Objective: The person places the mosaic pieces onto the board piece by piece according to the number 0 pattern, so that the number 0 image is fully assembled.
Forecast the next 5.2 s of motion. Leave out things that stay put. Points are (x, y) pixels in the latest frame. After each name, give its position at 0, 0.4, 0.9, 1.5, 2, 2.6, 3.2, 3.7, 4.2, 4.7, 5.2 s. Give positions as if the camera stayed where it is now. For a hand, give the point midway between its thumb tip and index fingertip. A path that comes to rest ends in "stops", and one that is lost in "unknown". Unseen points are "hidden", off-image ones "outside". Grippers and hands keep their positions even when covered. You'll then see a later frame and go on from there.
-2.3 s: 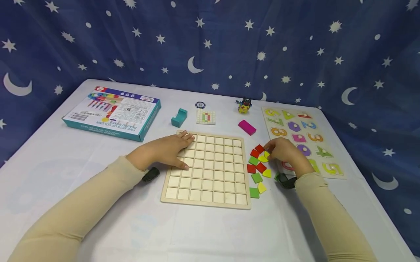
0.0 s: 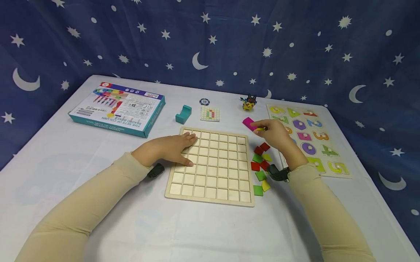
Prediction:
yellow quarter-circle tile: (260, 130) (250, 128) (241, 129) (228, 124) (220, 125) (209, 134) (204, 142) stops
right hand: (252, 129) (248, 129) (239, 125) (227, 122) (219, 124) (208, 133) (204, 140) (205, 141) (230, 138) (259, 148) (265, 154)

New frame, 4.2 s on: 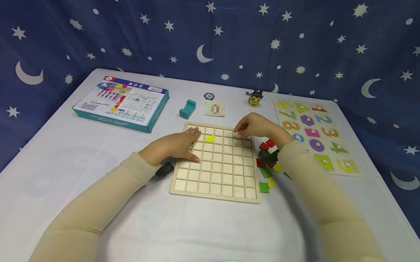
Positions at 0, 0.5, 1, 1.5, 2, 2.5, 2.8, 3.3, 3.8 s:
yellow quarter-circle tile: (272, 154) (272, 154) (272, 154) (273, 154) (275, 150) (272, 142) (267, 140) (258, 134) (257, 135)
right hand: (235, 134) (264, 144) (271, 151) (270, 156) (269, 154) (268, 145) (265, 142) (255, 137) (252, 137)

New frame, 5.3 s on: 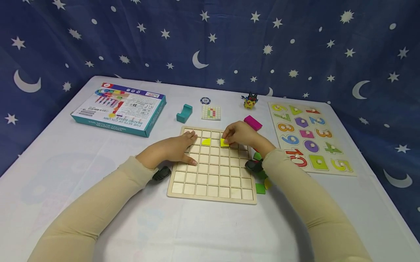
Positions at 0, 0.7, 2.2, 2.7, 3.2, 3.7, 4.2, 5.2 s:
red square tile: (266, 147) (266, 147) (266, 147) (266, 147) (267, 147) (255, 144) (234, 142) (215, 141)
right hand: (222, 141) (222, 142) (263, 146) (263, 148) (265, 146) (252, 142) (232, 139) (211, 139)

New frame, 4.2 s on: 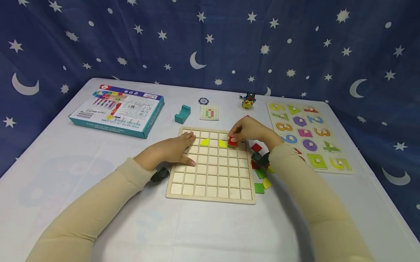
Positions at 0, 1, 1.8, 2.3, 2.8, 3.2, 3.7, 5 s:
red square tile: (232, 142) (213, 142) stops
red square tile: (256, 148) (256, 148) (256, 148) (256, 148) (255, 147) (256, 145) (256, 145) (226, 149)
right hand: (230, 139) (210, 140) (218, 138) (245, 141) (254, 147) (254, 146) (255, 144) (225, 146)

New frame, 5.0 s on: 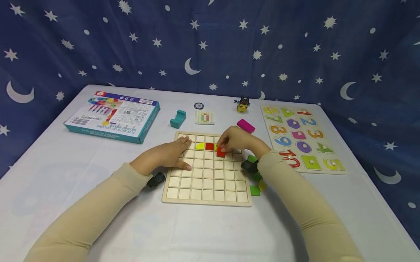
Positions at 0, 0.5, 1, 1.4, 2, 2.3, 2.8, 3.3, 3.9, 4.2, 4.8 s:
red square tile: (260, 165) (260, 165) (260, 165) (260, 165) (260, 164) (261, 161) (261, 158) (255, 156) (231, 158) (221, 162) (219, 164)
right hand: (220, 149) (217, 153) (230, 150) (251, 158) (259, 166) (259, 162) (260, 158) (253, 154) (230, 156) (221, 159) (218, 161)

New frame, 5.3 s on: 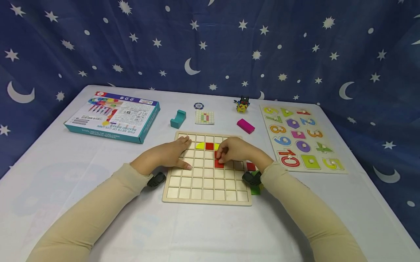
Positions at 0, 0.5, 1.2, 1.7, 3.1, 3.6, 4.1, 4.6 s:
red square tile: (251, 167) (251, 167) (251, 166) (250, 166) (225, 170) (220, 173) stops
right hand: (218, 161) (237, 159) (249, 166) (249, 166) (225, 167) (217, 169) (216, 170) (231, 168)

